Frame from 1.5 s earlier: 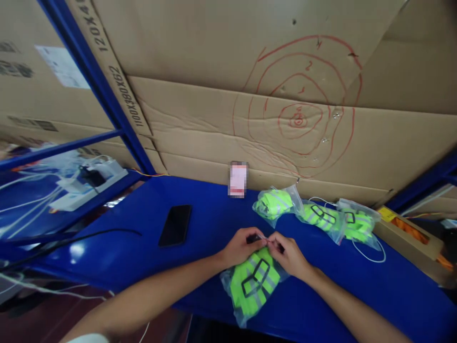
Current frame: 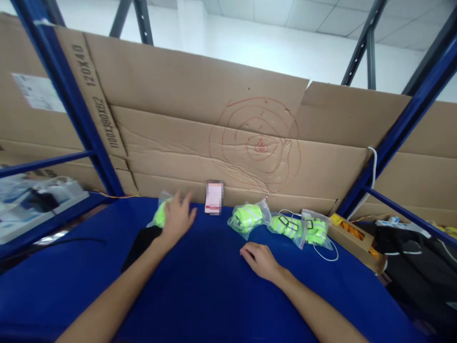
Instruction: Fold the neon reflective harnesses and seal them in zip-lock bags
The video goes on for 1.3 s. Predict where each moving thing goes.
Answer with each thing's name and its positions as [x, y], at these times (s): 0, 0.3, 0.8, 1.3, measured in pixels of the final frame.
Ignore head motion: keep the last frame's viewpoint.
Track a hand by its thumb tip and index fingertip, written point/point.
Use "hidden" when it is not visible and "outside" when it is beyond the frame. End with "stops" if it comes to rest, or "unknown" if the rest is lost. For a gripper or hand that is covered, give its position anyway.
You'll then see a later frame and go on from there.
zip-lock bag with neon harness: [248, 217] [248, 217] [255, 221] [248, 228]
left hand: [197, 209]/[193, 196] [240, 251]/[246, 236] [248, 234]/[252, 220] [226, 223]/[227, 221]
right hand: [243, 251]/[243, 257] [244, 249]/[244, 255] [260, 233]/[262, 224] [253, 241]/[256, 224]

